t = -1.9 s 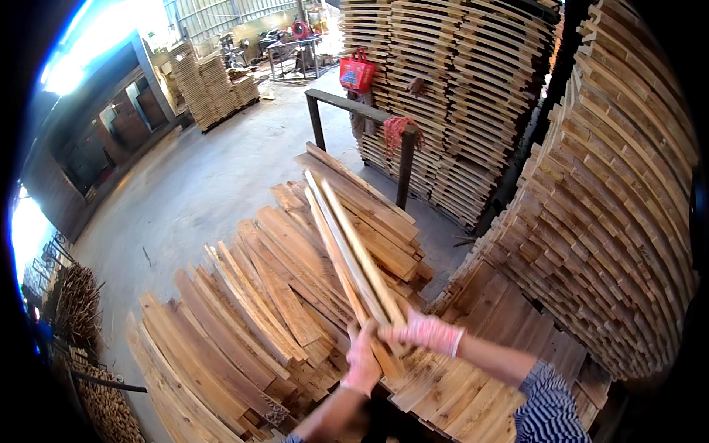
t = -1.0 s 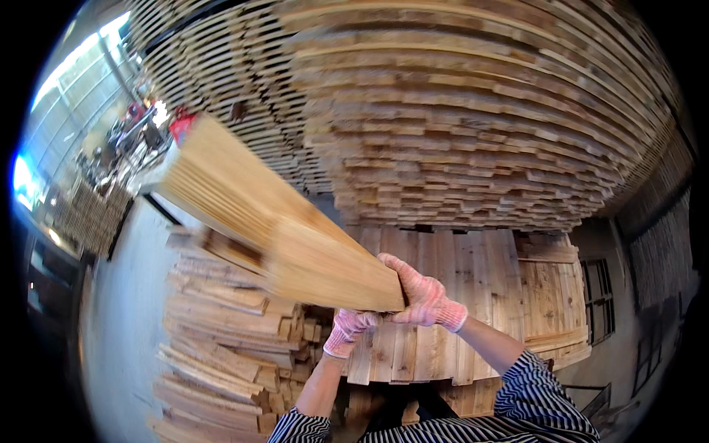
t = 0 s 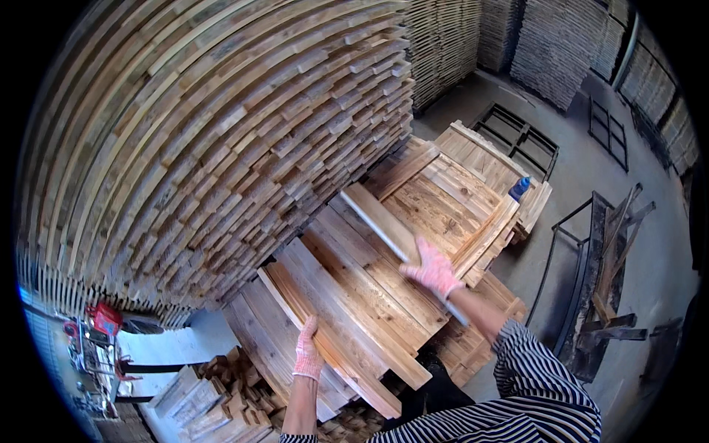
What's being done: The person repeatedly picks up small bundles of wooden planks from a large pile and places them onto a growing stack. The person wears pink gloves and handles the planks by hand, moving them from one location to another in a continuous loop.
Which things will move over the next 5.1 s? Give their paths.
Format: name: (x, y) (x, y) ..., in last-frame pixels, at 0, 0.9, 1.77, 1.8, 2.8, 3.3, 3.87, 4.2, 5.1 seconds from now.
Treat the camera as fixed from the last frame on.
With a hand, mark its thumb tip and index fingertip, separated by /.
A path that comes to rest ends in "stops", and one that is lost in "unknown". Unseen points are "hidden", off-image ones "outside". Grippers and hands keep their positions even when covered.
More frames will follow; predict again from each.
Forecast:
bundle of wooden planks: (338, 332) (385, 275) (344, 307) (348, 304) hidden hidden hidden hidden hidden
wooden plank: (401, 244) (411, 204) (409, 210) (409, 211) hidden hidden hidden hidden hidden
wooden plank: hidden hidden hidden hidden (469, 321) (395, 380) (396, 392) (294, 324) (283, 272)
left hand: (313, 316)/(320, 314) (360, 240)/(370, 239) (362, 296)/(327, 293) (365, 294)/(331, 290) (276, 367)/(280, 370) (278, 368)/(283, 369) (279, 367)/(284, 369) (286, 364)/(288, 367) (287, 356)/(285, 366)
right hand: (400, 269)/(419, 236) (414, 228)/(415, 209) (409, 232)/(405, 202) (400, 240)/(392, 207) (473, 327)/(467, 308) (380, 394)/(381, 393) (370, 412)/(372, 406) (343, 375)/(345, 333) (225, 399)/(201, 376)

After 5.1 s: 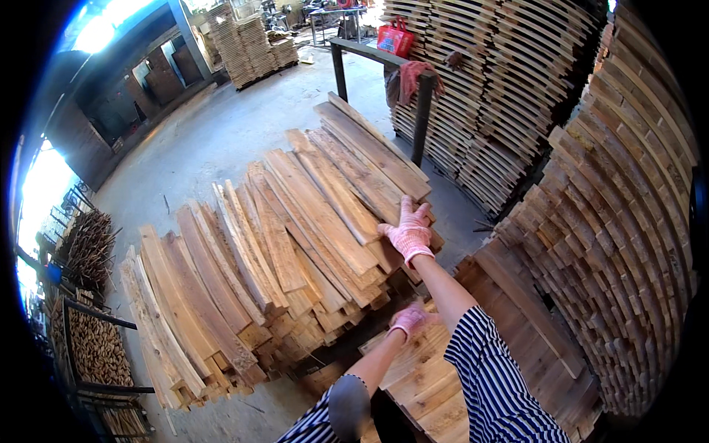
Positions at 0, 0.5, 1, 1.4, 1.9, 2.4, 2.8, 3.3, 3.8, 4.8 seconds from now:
bundle of wooden planks: (360, 183) (361, 212) (476, 282) (586, 312) (524, 437) (535, 438) outside hidden hidden hidden
wooden plank: hidden hidden hidden hidden hidden hidden hidden (516, 426) (441, 384) (420, 385)
left hand: (443, 318)/(419, 301) (368, 271)/(413, 271) (470, 330)/(476, 316) (542, 394)/(554, 347) (532, 438)/(531, 433) (541, 441)/(533, 439) (546, 437)/(538, 437) (538, 438)/(532, 442) (450, 425)/(450, 418) (356, 282)/(339, 295)
right hand: (384, 229)/(411, 196) (393, 286)/(420, 262) (484, 416)/(535, 367) (548, 388)/(564, 360) outside outside outside outside/(572, 436) (468, 437)/(482, 414) (375, 354)/(402, 319)

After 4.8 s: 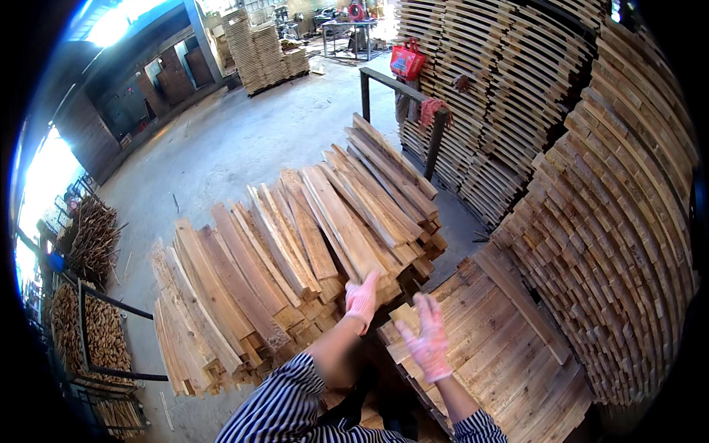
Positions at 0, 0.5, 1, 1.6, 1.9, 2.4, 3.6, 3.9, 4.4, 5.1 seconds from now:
wooden plank: (427, 354) (427, 354) (427, 354) (427, 354) (427, 354) (427, 354) (427, 354) (430, 377) (441, 374) (445, 375)
bundle of wooden planks: (346, 227) (393, 324) (527, 301) (513, 418) (511, 419) (533, 406) hidden hidden hidden hidden
wooden plank: hidden hidden hidden hidden hidden hidden (505, 407) (507, 412) outside outside
left hand: (378, 272)/(360, 285) (378, 299)/(397, 297) (513, 338)/(514, 323) (534, 397)/(526, 403) (530, 404)/(520, 406) (541, 396)/(535, 407) (496, 361)/(504, 331) (436, 396)/(454, 369) (438, 385)/(459, 364) (438, 386)/(459, 366)
right hand: (397, 324)/(417, 297) (418, 354)/(414, 330) (508, 352)/(547, 318) outside/(556, 441) outside/(563, 442) (528, 422)/(540, 404) (496, 413)/(515, 394) (496, 418)/(514, 398) outside/(491, 442) outside/(518, 428)

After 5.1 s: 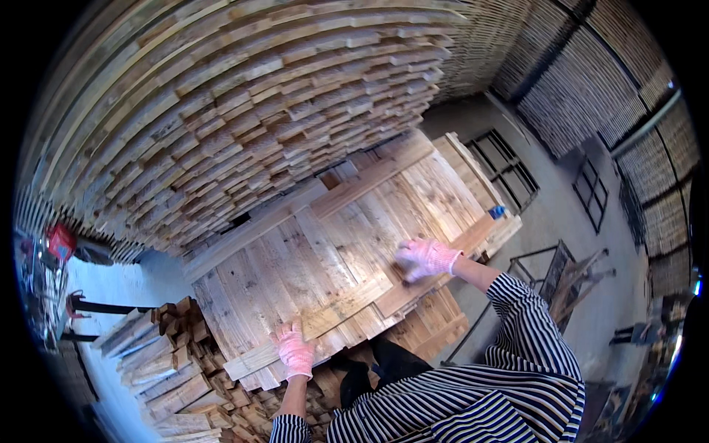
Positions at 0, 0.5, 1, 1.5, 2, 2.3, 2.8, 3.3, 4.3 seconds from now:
wooden plank: (310, 327) (313, 328) (302, 333) (281, 341) stops
left hand: (316, 342)/(297, 318) (318, 347)/(299, 322) (321, 332)/(309, 313) (287, 400)/(266, 417) outside outside outside outside outside
right hand: (412, 269)/(396, 251) (381, 188)/(362, 170) (388, 184)/(366, 162) (268, 407)/(240, 392) outside outside outside outside outside

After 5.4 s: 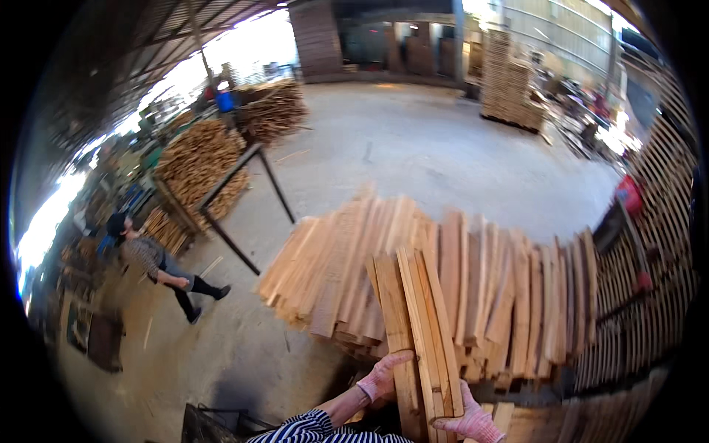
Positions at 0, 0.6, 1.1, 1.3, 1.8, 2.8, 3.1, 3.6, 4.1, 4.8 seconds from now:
bundle of wooden planks: (419, 338) (593, 430) outside outside outside outside outside outside outside outside
left hand: (404, 353)/(415, 353) (555, 441)/(564, 433) outside outside outside/(535, 425) (536, 422)/(549, 404) (521, 403)/(534, 404) (519, 400)/(532, 406) (523, 408)/(531, 405) (523, 410)/(532, 414)
right hand: (434, 422)/(451, 381) outside/(576, 442) outside outside outside (530, 442)/outside outside outside outside outside

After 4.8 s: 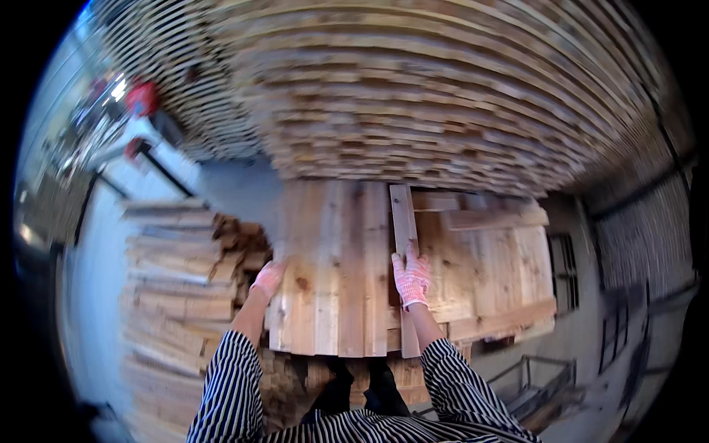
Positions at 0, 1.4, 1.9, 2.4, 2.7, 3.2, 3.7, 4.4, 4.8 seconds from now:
bundle of wooden planks: hidden (176, 379) (203, 357) (314, 239) (361, 297) (381, 289) (387, 284) hidden hidden
wooden plank: hidden hidden hidden hidden (426, 267) (415, 250) (415, 250) hidden hidden
left hand: (284, 273)/(292, 257) (228, 393)/(220, 399) (182, 362)/(193, 339) (312, 259)/(322, 245) (355, 265)/(366, 266) (376, 262)/(390, 271) (385, 254)/(399, 265) (424, 316)/(407, 273) (235, 328)/(208, 347)
right hand: (393, 261)/(413, 244) (216, 371)/(218, 356) (253, 388)/(237, 339) (322, 309)/(361, 255) (411, 277)/(435, 260) (398, 302)/(415, 277) (410, 289)/(429, 263) (450, 266)/(460, 256) (440, 262)/(453, 245)

